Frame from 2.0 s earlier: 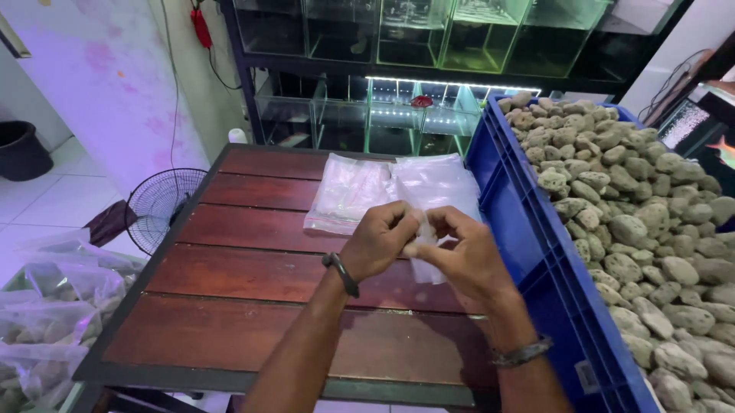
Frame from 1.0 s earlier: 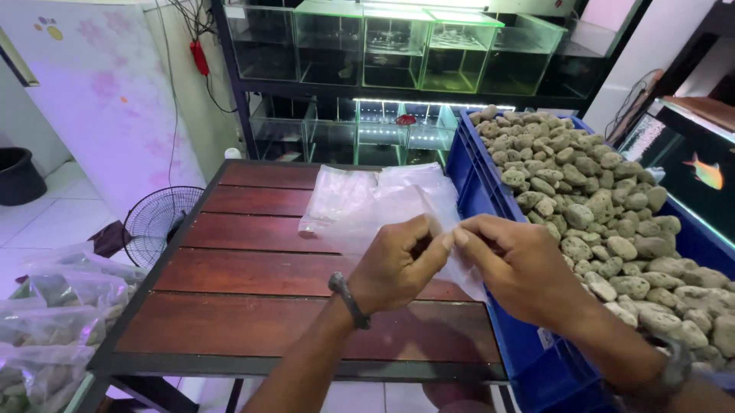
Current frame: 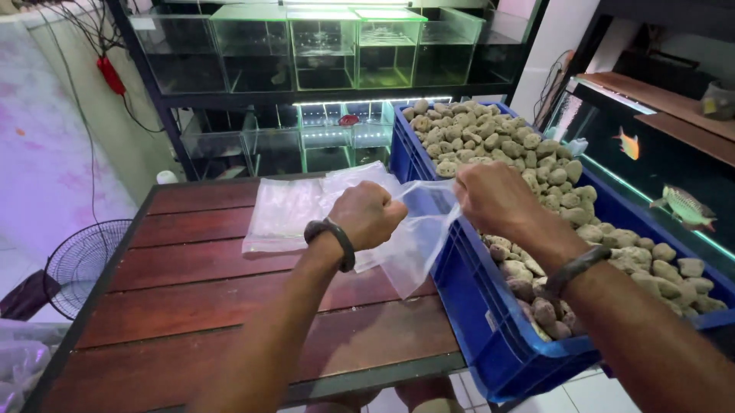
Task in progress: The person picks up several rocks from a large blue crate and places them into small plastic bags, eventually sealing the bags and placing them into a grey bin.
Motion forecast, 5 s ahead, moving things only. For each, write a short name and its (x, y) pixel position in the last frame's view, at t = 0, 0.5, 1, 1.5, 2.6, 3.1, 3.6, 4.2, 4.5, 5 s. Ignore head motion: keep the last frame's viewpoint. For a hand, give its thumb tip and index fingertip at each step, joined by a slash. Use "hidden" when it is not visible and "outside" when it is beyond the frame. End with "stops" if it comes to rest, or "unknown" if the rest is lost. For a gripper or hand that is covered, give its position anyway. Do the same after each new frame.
clear zip plastic bag: (413, 235) (401, 245) (429, 266) (461, 280) (477, 297) (476, 292) (472, 291) (461, 286) stops
handful of porous rocks: hidden hidden hidden hidden (615, 260) (600, 244) (577, 247) (560, 249) (574, 241) (576, 230)
left hand: (393, 207)/(386, 227) (402, 205)/(395, 228) (423, 251)/(429, 235) (462, 273)/(444, 266) (484, 286)/(469, 275) (483, 277)/(464, 268) (480, 281)/(458, 266) (470, 275)/(448, 261) stops
right hand: (456, 194)/(464, 204) (414, 223)/(407, 208) (436, 253)/(431, 230) (621, 252)/(629, 225) (588, 268)/(612, 245) (589, 239)/(594, 232) (555, 232)/(567, 241) (542, 246)/(551, 230) (559, 244)/(568, 233) (558, 230)/(571, 227)

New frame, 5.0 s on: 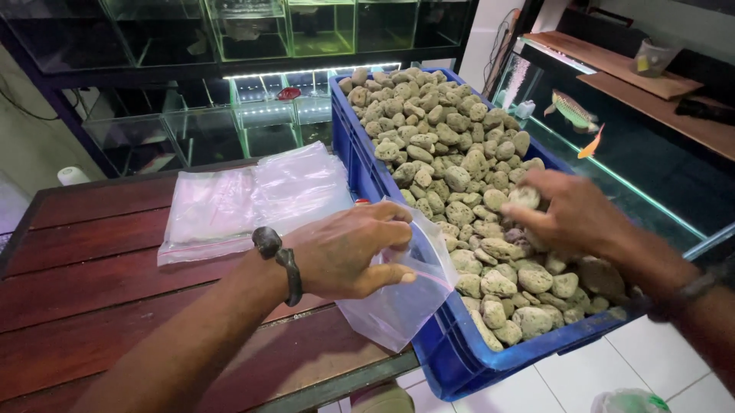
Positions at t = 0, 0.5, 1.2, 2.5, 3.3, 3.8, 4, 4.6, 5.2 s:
clear zip plastic bag: (402, 294) (399, 294) (345, 325) (367, 251) (380, 245) (377, 243) (380, 245) (375, 254) (363, 246)
handful of porous rocks: (524, 209) (523, 181) (388, 201) (349, 281) (345, 281) (342, 282) (343, 283) (343, 283) hidden
handful of porous rocks: hidden hidden hidden hidden (513, 262) (510, 245) (508, 225) (396, 194) hidden
left hand: (410, 281)/(388, 266) (410, 283)/(385, 269) (384, 271)/(370, 264) (365, 239)/(352, 234) (372, 239)/(375, 233) (385, 227)/(381, 224) (382, 230)/(380, 233) (363, 235)/(375, 231) (355, 227)/(348, 234)
right hand: (506, 210)/(519, 206) (504, 175)/(516, 162) (355, 195)/(362, 203) (475, 253)/(456, 219) (492, 261)/(501, 263) (487, 245)/(493, 253) (480, 204)/(492, 228) (373, 153)/(362, 186) (352, 147)/(346, 192)

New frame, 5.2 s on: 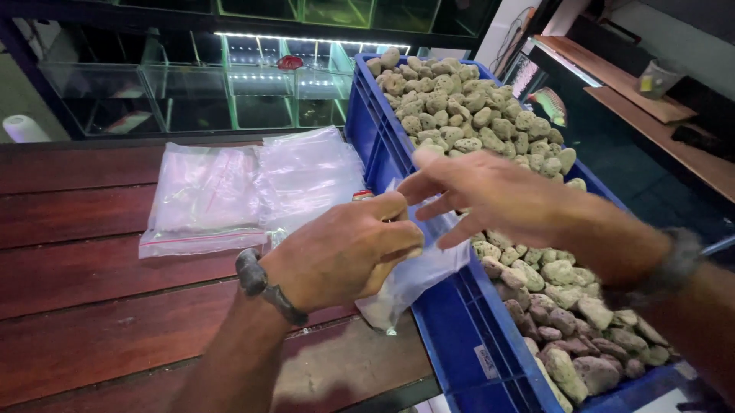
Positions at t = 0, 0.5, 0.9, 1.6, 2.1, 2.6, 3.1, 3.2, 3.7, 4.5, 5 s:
clear zip plastic bag: (416, 273) (429, 263) (430, 262) (429, 265) (427, 263) (424, 278) (426, 261) stops
handful of porous rocks: hidden (539, 224) (538, 219) (538, 219) (520, 178) (439, 241) hidden hidden hidden hidden hidden
handful of porous rocks: hidden hidden hidden hidden hidden hidden hidden hidden (459, 181) (470, 172) (510, 150)
left hand: (407, 249)/(399, 257) (421, 258)/(405, 265) (422, 259)/(403, 267) (418, 260)/(410, 267) (416, 253)/(408, 264) (402, 255)/(394, 270) stops
right hand: (419, 154)/(390, 201) (510, 232)/(527, 175) (512, 224)/(538, 214) (529, 219)/(531, 202) (518, 142)/(490, 159) (408, 205)/(416, 238) (458, 195)/(449, 137) (445, 199)/(431, 142) (431, 199)/(436, 152) (459, 172)/(471, 156) (498, 129)/(495, 145)

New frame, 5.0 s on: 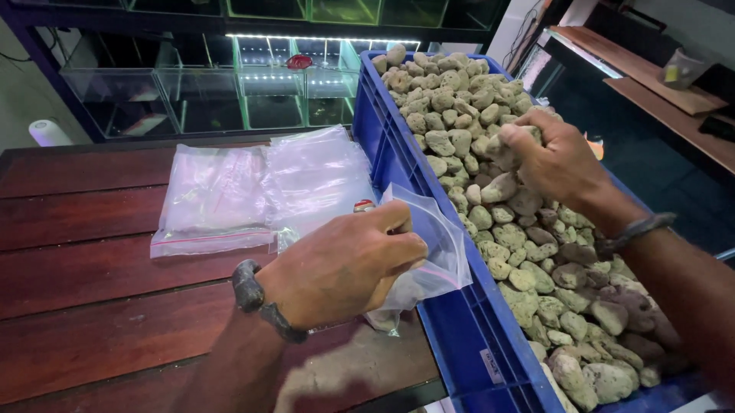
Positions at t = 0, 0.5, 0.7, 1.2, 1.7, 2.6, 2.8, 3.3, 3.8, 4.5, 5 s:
clear zip plastic bag: (427, 264) (426, 272) (422, 276) (423, 272) (422, 263) (421, 266) (421, 265) (378, 258) (324, 315) (308, 297) (294, 299)
handful of porous rocks: (517, 147) (449, 208) (428, 212) hidden hidden hidden hidden hidden hidden hidden hidden
left hand: (405, 255)/(392, 273) (406, 259)/(395, 274) (400, 256)/(397, 269) (401, 258)/(403, 263) (404, 253)/(391, 270) (398, 254)/(390, 270) (404, 253)/(401, 262) (330, 222)/(321, 230) (287, 266)/(280, 262) (302, 262)/(300, 242) (290, 249)/(289, 248)
right hand: (504, 125)/(501, 142) (432, 168)/(426, 206) (403, 210)/(422, 232) (395, 181)/(398, 208) (492, 227)/(479, 193) (510, 221)/(518, 225) (488, 214)/(470, 205) (441, 246)/(438, 248) (399, 282)/(410, 290) (340, 263)/(351, 258) (338, 248)/(345, 240)

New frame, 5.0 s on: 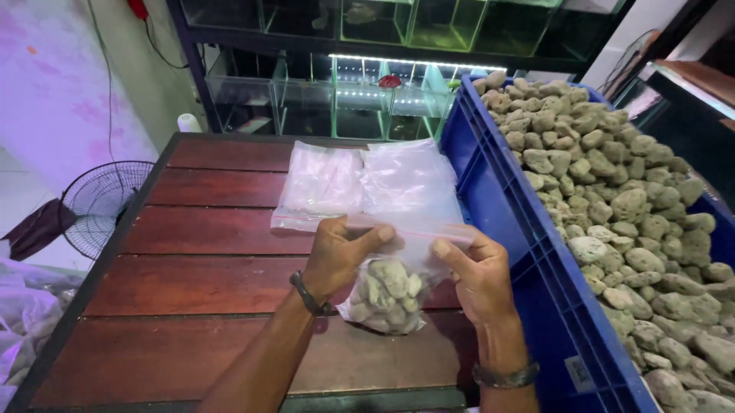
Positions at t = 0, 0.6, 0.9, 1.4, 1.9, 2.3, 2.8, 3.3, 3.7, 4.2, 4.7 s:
clear zip plastic bag: (393, 278) (394, 286) (392, 288) (392, 289) (391, 289) (389, 286) (391, 289) (391, 285) (389, 282) (385, 280) (351, 308)
left hand: (399, 232)/(396, 232) (406, 253)/(407, 242) (404, 256)/(409, 247) (401, 257)/(404, 252) (397, 259)/(399, 252) (391, 240)/(393, 244) (390, 249)/(390, 246) (404, 247)/(400, 243) (399, 240)/(396, 238) (385, 261)/(388, 268) (342, 355)/(336, 308)
right hand: (435, 241)/(441, 235) (432, 261)/(434, 259) (441, 262)/(437, 242) (417, 272)/(416, 257) (423, 256)/(421, 266) (425, 256)/(424, 260) (410, 256)/(421, 264) (447, 247)/(448, 253) (453, 245)/(466, 258) (422, 241)/(406, 265) (385, 256)/(370, 258)

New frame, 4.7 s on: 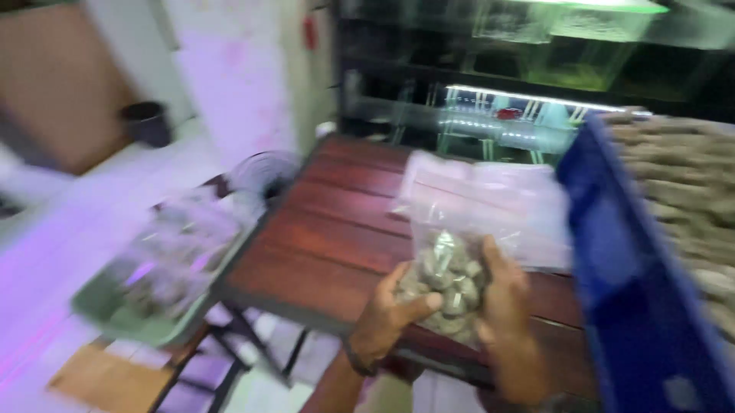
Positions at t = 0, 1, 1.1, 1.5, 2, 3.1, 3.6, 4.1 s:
clear zip plastic bag: (448, 273) (119, 290) (118, 287) (121, 298) (129, 298) hidden hidden hidden
left hand: (438, 299)/(435, 270) (85, 303)/(98, 300) (99, 294)/(108, 295) (142, 305)/(90, 297) (135, 317)/(95, 306) (491, 244)/(484, 230) (513, 240)/(500, 235) (511, 227)/(497, 244)
right hand: (484, 240)/(470, 241) (114, 248)/(120, 249) (109, 248)/(118, 251) (121, 288)/(136, 290) (171, 231)/(182, 220) (515, 250)/(510, 247) (522, 240)/(517, 233) (516, 263)/(511, 254)

